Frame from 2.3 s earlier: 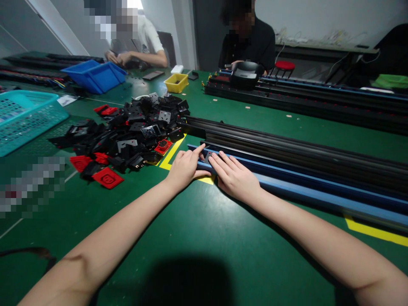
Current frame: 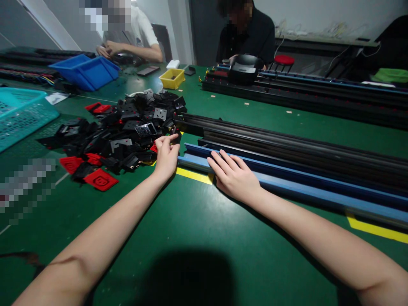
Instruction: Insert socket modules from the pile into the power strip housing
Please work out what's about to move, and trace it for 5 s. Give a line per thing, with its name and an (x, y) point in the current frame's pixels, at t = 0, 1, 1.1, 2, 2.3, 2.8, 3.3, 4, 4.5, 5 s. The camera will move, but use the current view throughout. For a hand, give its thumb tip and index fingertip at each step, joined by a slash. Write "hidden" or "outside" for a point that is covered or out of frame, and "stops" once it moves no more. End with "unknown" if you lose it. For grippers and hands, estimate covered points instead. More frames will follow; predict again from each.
left hand: (178, 146)/(178, 136) (177, 147)/(177, 141) (177, 147)/(177, 138) (179, 148)/(182, 140) (183, 147)/(181, 134) (171, 138)/(178, 137) (173, 138)/(179, 140) (173, 140)/(180, 139) (170, 136)/(181, 140) (171, 136)/(181, 141)

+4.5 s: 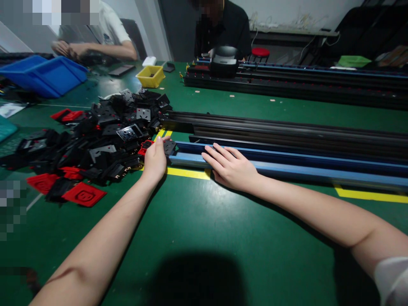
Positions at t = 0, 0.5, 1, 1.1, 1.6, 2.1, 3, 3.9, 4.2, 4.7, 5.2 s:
grey socket module: (169, 147) (169, 147) (171, 147) (171, 148) (171, 148) (173, 148) (179, 150) (204, 153) (203, 153) (203, 152) (210, 153)
grey socket module: hidden hidden hidden hidden hidden hidden hidden hidden hidden (232, 154) (242, 154)
left hand: (159, 135)/(171, 139) (160, 136)/(171, 141) (168, 140)/(174, 140) (168, 141)/(174, 140) (165, 140)/(171, 141) (167, 139)/(174, 141) (180, 147)/(171, 152) (204, 169)/(198, 148) (204, 168)/(197, 148) (190, 154)/(189, 149) (189, 152)/(188, 153)
right hand: (215, 170)/(203, 155) (215, 170)/(203, 155) (215, 169)/(203, 155) (215, 169)/(203, 155) (215, 169)/(203, 155) (215, 169)/(203, 155) (214, 170)/(203, 155) (215, 169)/(210, 149) (215, 169)/(210, 149) (215, 170)/(202, 153) (215, 168)/(208, 155)

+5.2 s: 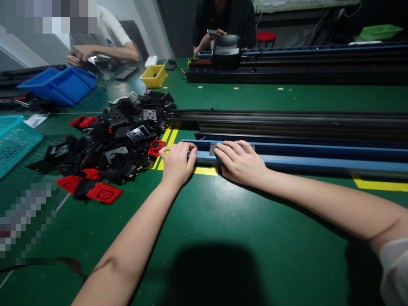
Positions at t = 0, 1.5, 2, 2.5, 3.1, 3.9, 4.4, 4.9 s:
red socket module: (156, 148) (156, 148) (169, 145) (177, 148) (175, 147) stops
left hand: (195, 149)/(195, 150) (179, 143)/(181, 144) (174, 147)/(166, 134) (176, 144)/(170, 136) (163, 142)/(167, 137) (165, 137)/(166, 138) (170, 135)/(169, 136) (169, 138)/(176, 135)

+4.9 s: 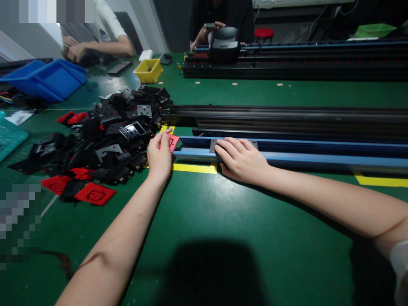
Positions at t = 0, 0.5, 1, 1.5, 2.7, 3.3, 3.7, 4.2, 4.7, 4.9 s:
red socket module: (170, 143) (170, 142) (171, 143) (173, 143) (173, 144) (192, 145) (197, 146) (203, 146) stops
left hand: (166, 135)/(172, 132) (163, 136)/(170, 139) (165, 136)/(172, 140) (166, 136)/(174, 141) (162, 132)/(176, 135) (181, 139)/(183, 135) (190, 145)/(188, 145) (209, 163)/(201, 141) (209, 162)/(205, 147) (208, 160)/(201, 144)

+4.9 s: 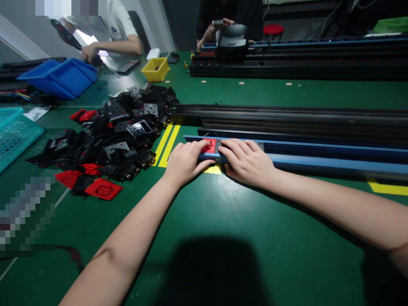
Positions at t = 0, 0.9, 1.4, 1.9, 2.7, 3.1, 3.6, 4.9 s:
red socket module: (208, 146) (223, 146) (222, 142) stops
grey socket module: hidden hidden hidden hidden (147, 148) (154, 143) (166, 141) (176, 144)
grey socket module: (258, 147) (272, 150) stops
left hand: (213, 161)/(206, 143) (187, 142)/(187, 138) (186, 143)/(187, 137) (187, 142)/(186, 144) (172, 140)/(173, 139) (153, 144)/(150, 136) (169, 144)/(169, 136) (174, 136)/(176, 139)

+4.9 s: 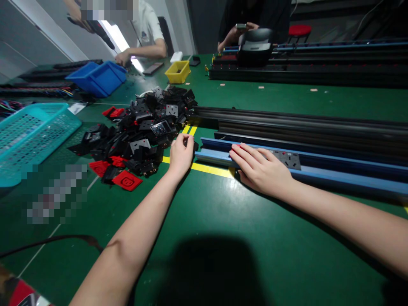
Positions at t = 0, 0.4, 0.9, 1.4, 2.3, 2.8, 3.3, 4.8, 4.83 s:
grey socket module: (277, 157) (277, 157) (277, 157) (277, 157) (277, 157) (277, 157) (277, 157) (286, 159) (290, 160)
red socket module: (238, 147) (238, 147) (238, 147) (238, 147) (238, 147) (238, 147) (238, 147) (249, 150) (251, 150)
grey socket module: (193, 145) (191, 145) (196, 144) (197, 145) (203, 146) (205, 147) (219, 149) (233, 151) (236, 152)
grey socket module: (292, 162) (292, 162) (292, 162) (292, 162) (292, 162) (292, 162) (292, 162) (306, 163) (310, 164)
left hand: (191, 137)/(192, 140) (188, 134)/(192, 137) (193, 131)/(196, 137) (191, 134)/(197, 138) (204, 140)/(202, 136) (203, 142)/(195, 142) (208, 143)/(208, 142) (203, 141)/(203, 140) (203, 141)/(203, 140)

